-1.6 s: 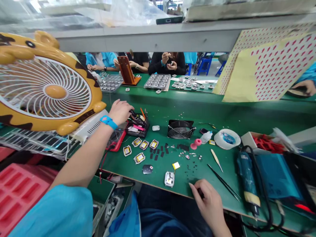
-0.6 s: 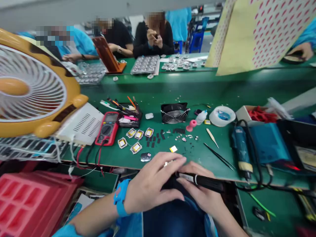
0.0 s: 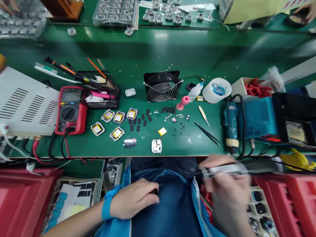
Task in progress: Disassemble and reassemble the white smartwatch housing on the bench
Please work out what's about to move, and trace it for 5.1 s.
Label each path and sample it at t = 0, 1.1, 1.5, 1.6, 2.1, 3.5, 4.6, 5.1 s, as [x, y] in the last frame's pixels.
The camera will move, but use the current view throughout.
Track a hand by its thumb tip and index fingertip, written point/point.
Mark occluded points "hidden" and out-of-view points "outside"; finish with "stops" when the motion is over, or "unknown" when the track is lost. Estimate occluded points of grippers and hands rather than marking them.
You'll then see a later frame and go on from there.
black marker pen: [237, 170] [190, 160] [184, 156] [184, 155] [180, 153] stops
black marker cap: [155, 192] [151, 153] [151, 151] stops
left hand: [159, 192]/[153, 199] [160, 151]/[159, 142] [160, 150]/[160, 143] [160, 149]/[159, 142] [159, 146]/[159, 142] stops
right hand: [206, 172]/[198, 167] [174, 159]/[170, 150] [167, 151]/[169, 146] [166, 149]/[168, 145] [164, 147]/[166, 143] [165, 148]/[167, 145] stops

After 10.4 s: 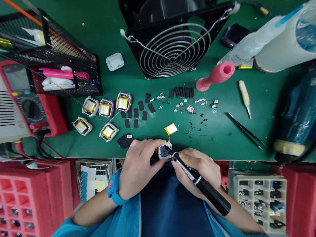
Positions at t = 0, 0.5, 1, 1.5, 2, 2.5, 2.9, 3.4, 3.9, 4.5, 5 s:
white smartwatch housing with wired battery: [164, 151] [164, 151] [164, 151] [164, 151] [165, 151] [164, 151] [165, 151] [166, 150] [158, 154] stops
black marker pen: [200, 182] [200, 181] [199, 181] [199, 181] [200, 181] [200, 181] [200, 182] [229, 185] [222, 191] outside [185, 225]
black marker cap: [154, 158] [154, 158] [154, 159] [154, 158] [154, 158] [154, 158] [154, 158] [155, 158] [135, 171] [141, 206] [156, 205]
left hand: [168, 152]/[166, 146] [168, 152]/[166, 145] [168, 152]/[166, 145] [167, 151]/[166, 145] [166, 151]/[166, 145] [167, 152]/[167, 146] [167, 152]/[166, 145] [165, 153]/[166, 142] [140, 161]/[146, 160] [143, 186]/[157, 174] unknown
right hand: [175, 161]/[177, 161] [175, 160]/[178, 161] [174, 161]/[177, 162] [175, 161]/[177, 162] [174, 160]/[177, 161] [175, 160]/[178, 161] [174, 161]/[176, 162] [194, 165]/[201, 163] [198, 172]/[202, 167] outside/[157, 223] [157, 222]/[161, 195]

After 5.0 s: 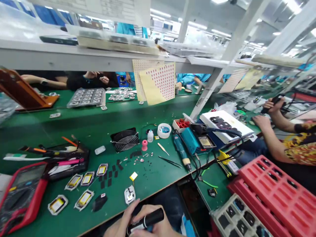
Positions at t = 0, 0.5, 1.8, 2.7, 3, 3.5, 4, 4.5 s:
white smartwatch housing with wired battery: [130, 195] [130, 195] [130, 195] [140, 208] [141, 216] [143, 216] [136, 204] [130, 198]
black marker pen: [146, 221] [150, 212] [54, 154] [57, 155] stops
black marker cap: [129, 230] [137, 218] hidden hidden hidden hidden hidden hidden
right hand: outside/[133, 223] [134, 231]/[136, 217] [157, 188]/[158, 194] [144, 202]/[147, 205] [147, 209]/[151, 210] [149, 212]/[152, 212] [141, 193]/[142, 192] [169, 163]/[173, 163]

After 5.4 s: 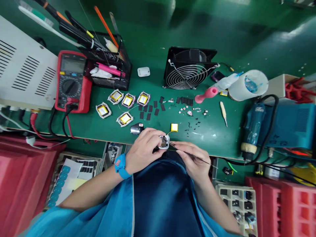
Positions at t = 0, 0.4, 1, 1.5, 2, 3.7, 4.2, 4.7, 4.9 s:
black tweezers: [193, 155] [188, 158] [185, 158] [189, 155] [189, 175] [217, 142] [217, 142] [217, 142] [214, 141]
left hand: [163, 146]/[161, 149] [164, 146]/[159, 148] [164, 147]/[157, 149] [164, 146]/[159, 148] [166, 180]/[158, 178] outside/[134, 200] unknown
right hand: [178, 152]/[175, 149] [172, 149]/[168, 146] [171, 149]/[167, 145] [174, 148]/[170, 146] [170, 184]/[167, 182] unknown

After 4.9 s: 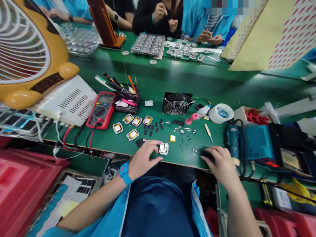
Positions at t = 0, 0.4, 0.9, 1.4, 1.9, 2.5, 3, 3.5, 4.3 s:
white smartwatch housing with wired battery: [163, 149] [164, 148] [164, 149] [161, 150] [161, 153] [165, 145] [156, 139] [162, 148] [172, 157]
black tweezers: [204, 155] [203, 151] [205, 150] [205, 150] [212, 154] [212, 154] [206, 150] [213, 148] [206, 172]
left hand: [160, 156]/[157, 155] [163, 153]/[159, 153] [164, 153]/[158, 157] [159, 152]/[165, 143] [160, 159]/[162, 148] [169, 148]/[163, 137] [155, 139]/[158, 130] [164, 157]/[165, 138] [170, 158]/[178, 147]
right hand: [203, 154]/[204, 152] [204, 150]/[203, 152] [204, 149]/[204, 149] [207, 149]/[206, 150] [169, 159]/[163, 156] [169, 153]/[165, 150] [204, 154]/[205, 150] [208, 152]/[205, 149] [187, 168]/[185, 165]

